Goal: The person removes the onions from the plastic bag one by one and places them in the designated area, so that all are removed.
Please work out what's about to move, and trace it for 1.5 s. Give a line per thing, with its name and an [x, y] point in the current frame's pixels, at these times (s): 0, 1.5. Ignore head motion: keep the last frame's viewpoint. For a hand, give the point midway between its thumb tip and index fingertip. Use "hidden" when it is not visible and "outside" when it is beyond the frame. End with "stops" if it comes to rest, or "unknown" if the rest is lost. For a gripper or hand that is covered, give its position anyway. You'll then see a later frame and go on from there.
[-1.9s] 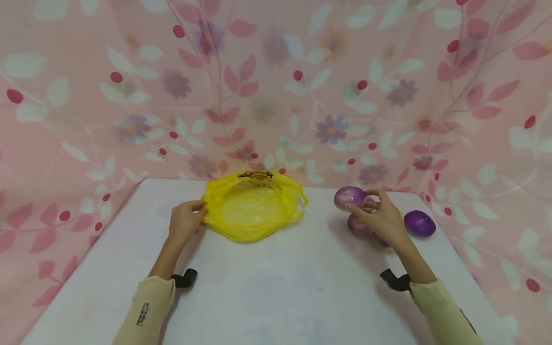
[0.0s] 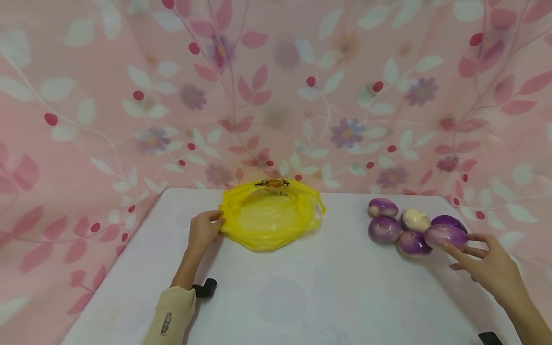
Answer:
light purple onion: [446, 237] [450, 250]
right hand: [462, 242] [463, 256]

